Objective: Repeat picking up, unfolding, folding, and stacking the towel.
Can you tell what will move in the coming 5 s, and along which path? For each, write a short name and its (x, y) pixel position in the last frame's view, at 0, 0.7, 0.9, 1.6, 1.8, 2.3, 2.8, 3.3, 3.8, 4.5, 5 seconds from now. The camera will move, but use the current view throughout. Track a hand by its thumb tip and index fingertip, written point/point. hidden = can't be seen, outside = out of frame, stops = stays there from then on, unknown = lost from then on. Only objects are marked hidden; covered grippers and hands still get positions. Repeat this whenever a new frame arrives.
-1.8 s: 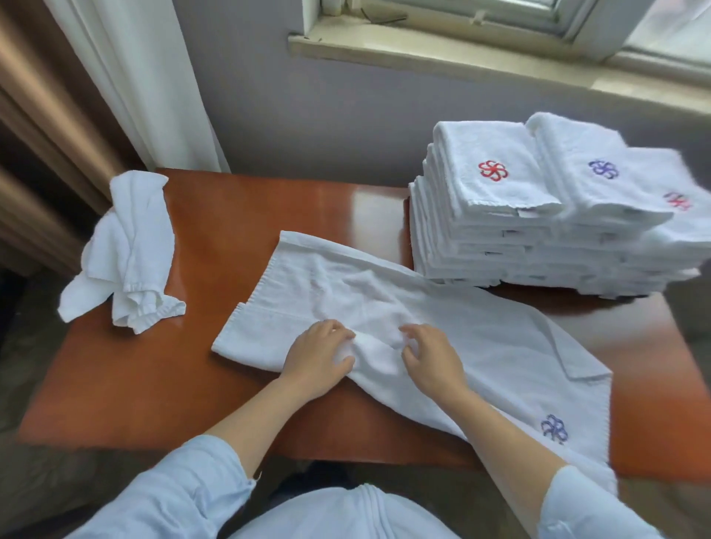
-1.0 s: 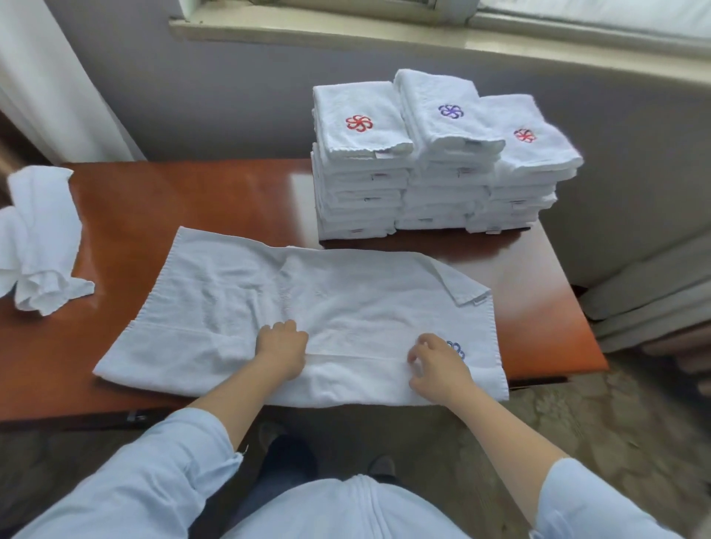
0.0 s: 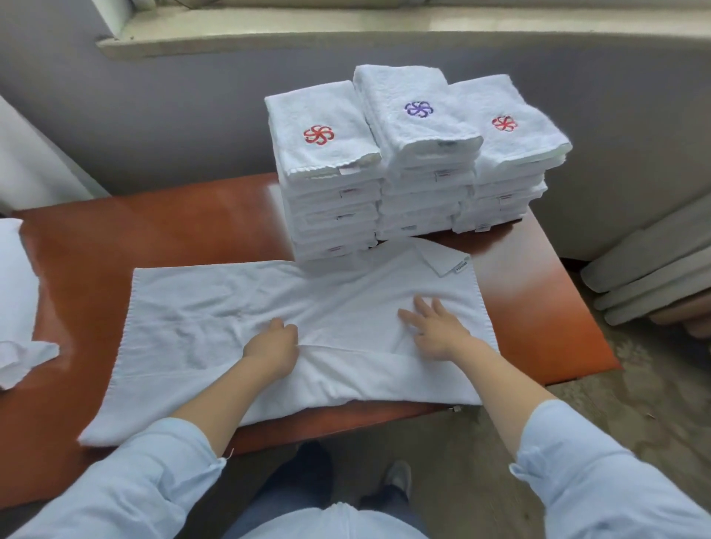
white towel with blue-purple flower: (306, 330) (306, 346) (309, 359) (312, 336) (302, 335) (340, 343) (381, 340) (363, 340) (344, 342) (345, 339) (356, 319)
left hand: (289, 342)/(287, 346) (291, 374)/(286, 376) (290, 388)/(285, 399) (293, 328)/(302, 309) (347, 365)/(356, 336) (395, 377)/(406, 347) (273, 381)/(272, 359) (190, 405)/(205, 381) (157, 358)/(154, 349) (204, 321)/(210, 303) (211, 301)/(211, 272)
right hand: (421, 332)/(401, 309) (461, 396)/(456, 394) (482, 412)/(477, 406) (443, 338)/(430, 305) (416, 365)/(416, 329) (472, 371)/(469, 328) (355, 380)/(338, 341) (281, 386)/(267, 356) (275, 374)/(273, 325) (289, 318)/(283, 288) (290, 293)/(271, 267)

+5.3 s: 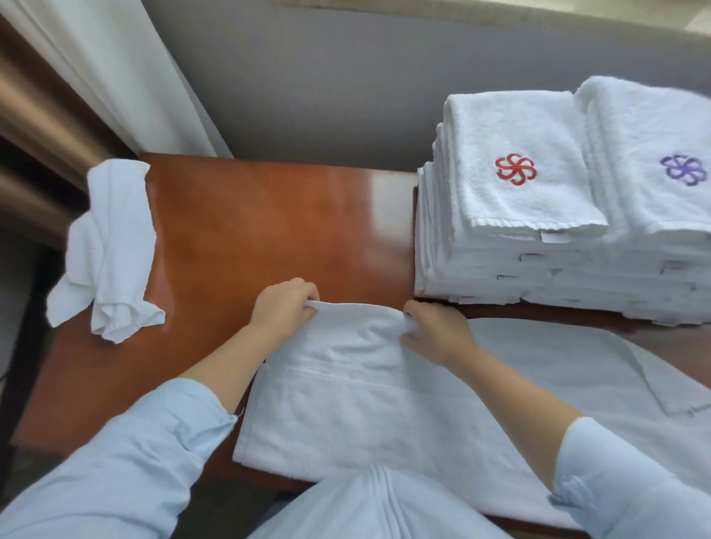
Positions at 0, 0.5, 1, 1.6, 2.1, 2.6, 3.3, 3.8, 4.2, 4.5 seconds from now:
white towel with blue-purple flower: (472, 400) (474, 461) (482, 465) (464, 459) (475, 447) (507, 477) (493, 464) (499, 458) (494, 457) (481, 462)
left hand: (312, 305)/(314, 305) (285, 354)/(283, 361) (260, 438)/(281, 424) (464, 445)/(468, 426) (547, 423)/(530, 401) (549, 451)/(557, 453) (526, 492)/(521, 458) (386, 465)/(365, 423) (286, 434)/(280, 418) (269, 423)/(244, 381)
right hand: (410, 332)/(411, 321) (443, 392)/(435, 388) (421, 480)/(402, 453) (571, 483)/(559, 443) (666, 424)/(647, 402) outside (677, 509)/(644, 486) (496, 468)/(463, 439) (382, 448)/(373, 405) (343, 442)/(337, 398)

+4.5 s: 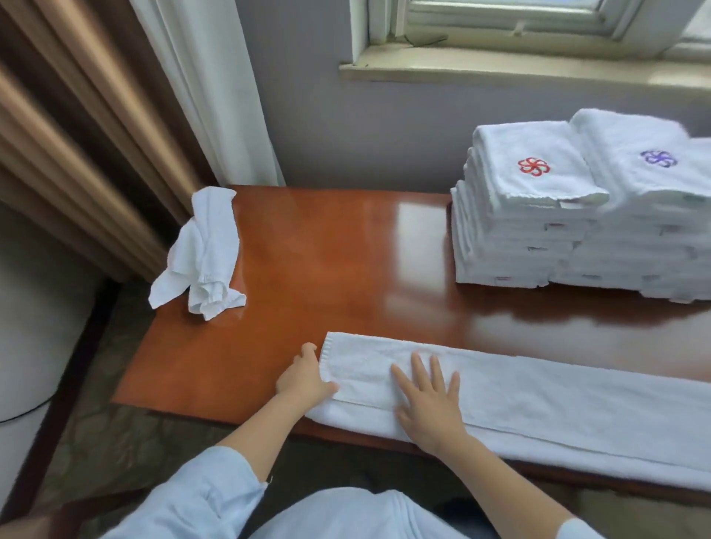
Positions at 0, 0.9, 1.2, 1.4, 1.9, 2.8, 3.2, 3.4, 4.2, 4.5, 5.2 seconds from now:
white towel with blue-purple flower: (533, 409) (561, 420) (615, 431) (611, 424) (607, 421) (590, 416) (612, 435) (652, 445) (621, 418) (557, 418) (514, 402)
left hand: (336, 384)/(313, 349) (449, 374)/(450, 366) (533, 391)/(540, 350) (540, 387)/(546, 359) (532, 424)/(537, 377) (635, 413)/(633, 364) outside outside outside (648, 349)/(670, 352) (452, 345)/(462, 353)
right hand: (402, 402)/(396, 363) (453, 341)/(426, 348) (546, 375)/(527, 375) (578, 406)/(559, 396) (578, 405)/(584, 363) (680, 433)/(701, 400) outside outside outside (707, 436)/outside (472, 428)/(472, 421)

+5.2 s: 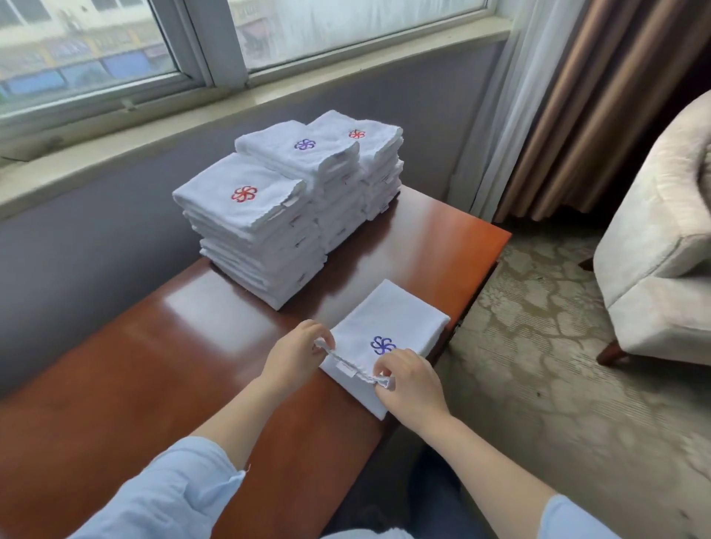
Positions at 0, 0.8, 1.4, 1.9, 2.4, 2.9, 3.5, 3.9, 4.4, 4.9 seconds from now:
white towel with blue-purple flower: (383, 339) (384, 345) (384, 368) (389, 343) (328, 208) (243, 148) (235, 191) (237, 180) stops
left hand: (320, 351)/(331, 348) (338, 368)/(331, 362) (356, 395)/(355, 352) (355, 352)/(369, 318) (292, 240)/(291, 189) (229, 166)/(195, 132) (230, 211)/(201, 191) (245, 195)/(221, 191) (179, 304)/(110, 305) outside
right hand: (384, 382)/(379, 378) (402, 388)/(400, 357) (417, 405)/(417, 355) (427, 371)/(416, 319) (378, 227)/(354, 173) (294, 133)/(250, 108) (284, 172)/(255, 164) (276, 167)/(253, 162) (199, 265)/(143, 260) (35, 496)/outside

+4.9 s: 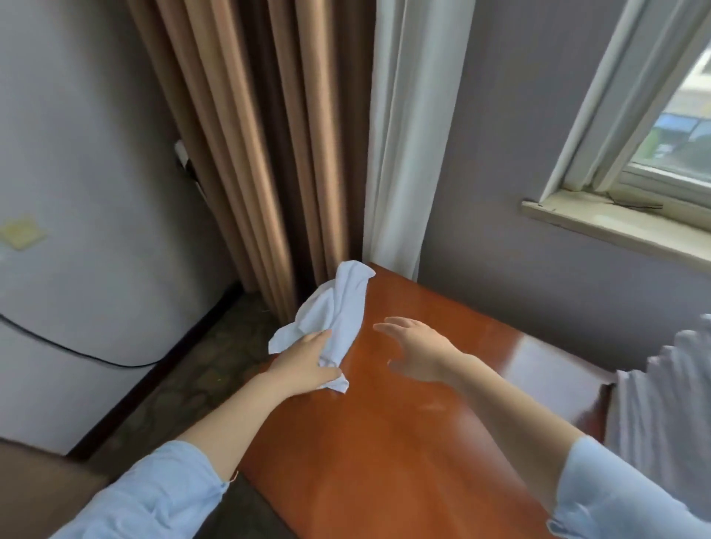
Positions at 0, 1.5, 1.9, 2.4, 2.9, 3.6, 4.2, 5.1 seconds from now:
white towel with red flower: (328, 319) (397, 439) (457, 534) outside outside outside outside outside
left hand: (341, 370)/(328, 333) (402, 485)/(416, 481) outside/(533, 533) outside outside outside outside outside
right hand: (391, 361)/(375, 320) (449, 507)/(432, 501) outside outside outside outside outside (488, 525)/(470, 512)

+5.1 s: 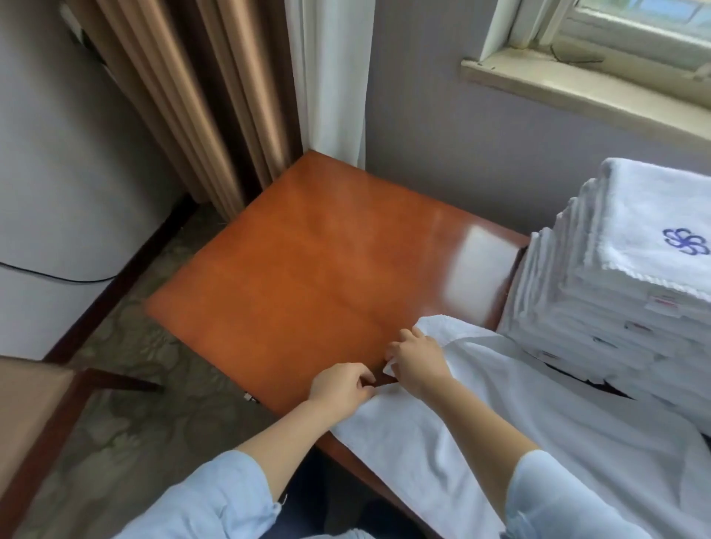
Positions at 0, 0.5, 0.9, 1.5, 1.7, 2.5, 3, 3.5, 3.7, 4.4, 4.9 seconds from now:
white towel with red flower: (522, 445) (491, 463) (467, 449) (424, 414) (424, 414) (481, 443) (511, 451) (577, 494) (568, 497) (556, 512) (522, 493)
left hand: (376, 382)/(375, 378) (375, 380)/(366, 390) (352, 311)/(345, 318) (352, 309)/(367, 283) (400, 349)/(418, 330) (539, 458)/(552, 431) (564, 431)/(567, 416) (621, 404)/(643, 382) (618, 403)/(614, 393) (606, 464)/(608, 456) (578, 499)/(593, 498)
right hand: (397, 357)/(385, 352) (409, 268)/(412, 275) (402, 248)/(402, 255) (421, 326)/(416, 312) (457, 383)/(459, 369) (628, 475)/(633, 445) (646, 465)/(637, 448) outside outside outside outside

